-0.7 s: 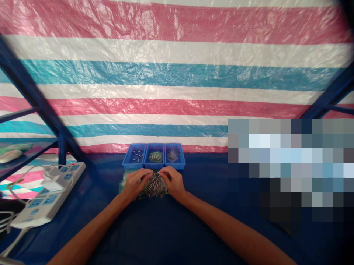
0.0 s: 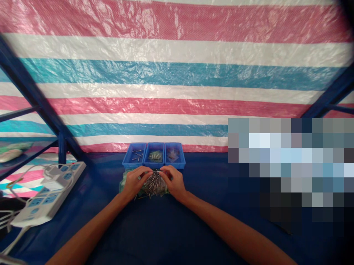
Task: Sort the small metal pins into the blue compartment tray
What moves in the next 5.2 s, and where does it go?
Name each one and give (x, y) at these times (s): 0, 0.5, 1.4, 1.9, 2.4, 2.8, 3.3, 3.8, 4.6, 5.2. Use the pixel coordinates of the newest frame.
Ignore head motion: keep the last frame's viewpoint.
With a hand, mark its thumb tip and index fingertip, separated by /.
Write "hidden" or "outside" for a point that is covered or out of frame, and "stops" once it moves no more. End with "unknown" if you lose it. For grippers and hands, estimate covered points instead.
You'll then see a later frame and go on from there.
right hand: (161, 173)/(160, 172) (162, 173)/(160, 174) (162, 173)/(158, 175) (162, 173)/(159, 175) (159, 177)/(155, 175) (157, 179)/(154, 177) (157, 179)/(154, 179) (162, 173)/(160, 174) stops

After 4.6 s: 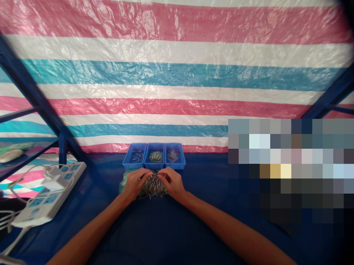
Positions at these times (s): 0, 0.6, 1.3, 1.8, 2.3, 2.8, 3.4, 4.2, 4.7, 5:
small metal pin: (155, 172) (155, 172) (155, 172) (156, 172) (156, 172) (155, 172) (148, 167) (149, 167) (154, 170) (154, 171)
left hand: (151, 173)/(152, 176) (151, 174)/(152, 175) (150, 173)/(151, 172) (152, 175)/(152, 172) (151, 174)/(153, 174) (150, 174)/(151, 175) (146, 171)/(149, 167) (148, 171)/(150, 166) stops

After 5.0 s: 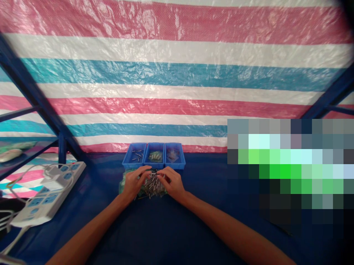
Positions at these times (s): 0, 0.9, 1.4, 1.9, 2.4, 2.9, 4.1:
small metal pin: (154, 171) (156, 170) (138, 153) hidden hidden hidden hidden
small clear plastic bag: hidden hidden hidden hidden (164, 176) (163, 178) (157, 167)
left hand: (149, 172)/(151, 168) (151, 173)/(152, 172) (137, 158)/(136, 152) (145, 169)/(148, 166) (145, 170)/(149, 168) (146, 171)/(149, 169) (151, 172)/(152, 163)
right hand: (159, 177)/(156, 175) (162, 173)/(159, 173) (163, 173)/(158, 172) (159, 174)/(157, 174) (161, 183)/(166, 174) (161, 185)/(167, 182) (161, 168)/(161, 169)

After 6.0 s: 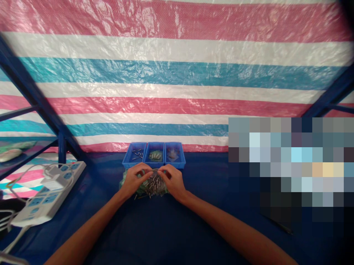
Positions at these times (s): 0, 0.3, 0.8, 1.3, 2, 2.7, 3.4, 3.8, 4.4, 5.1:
left hand: (152, 173)/(152, 172) (151, 173)/(150, 174) (151, 171)/(151, 171) (152, 174)/(152, 174) (151, 172)/(150, 171) (153, 174)/(154, 173) (152, 172)/(148, 165) (152, 174)/(154, 171) (151, 171)/(150, 167) (152, 173)/(152, 174)

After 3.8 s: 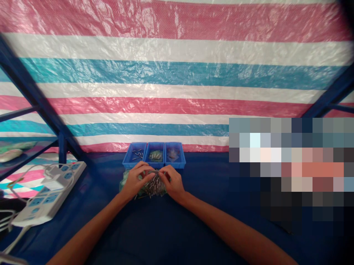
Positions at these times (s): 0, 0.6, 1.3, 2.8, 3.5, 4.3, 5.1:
small clear plastic bag: (157, 174) (154, 171) (155, 173) (155, 172) (155, 173) (174, 155) (174, 155)
left hand: (152, 174)/(154, 171) (151, 171)/(150, 167) (153, 173)/(153, 174) (150, 170)/(153, 172) (151, 171)/(152, 174) (146, 167)/(148, 167) (149, 170)/(151, 170)
right hand: (161, 174)/(159, 175) (161, 175)/(156, 171) (161, 174)/(158, 173) (160, 175)/(158, 174) (159, 176)/(157, 176) (165, 171)/(165, 170) (157, 189)/(157, 177)

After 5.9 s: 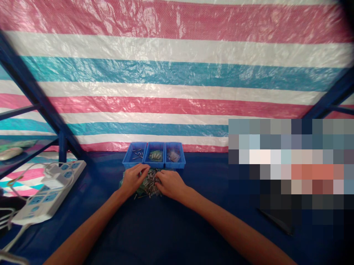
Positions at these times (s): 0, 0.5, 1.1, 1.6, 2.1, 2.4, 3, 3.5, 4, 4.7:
small metal pin: (156, 179) (161, 169) (162, 165) (157, 170) stops
right hand: (156, 183)/(158, 180) (163, 174)/(163, 175) (164, 167)/(162, 167) (162, 170)/(160, 169) (162, 171)/(159, 170) (163, 170)/(160, 171) (162, 171)/(159, 169) (162, 171)/(160, 173) (161, 172)/(157, 169) (161, 172)/(158, 174)

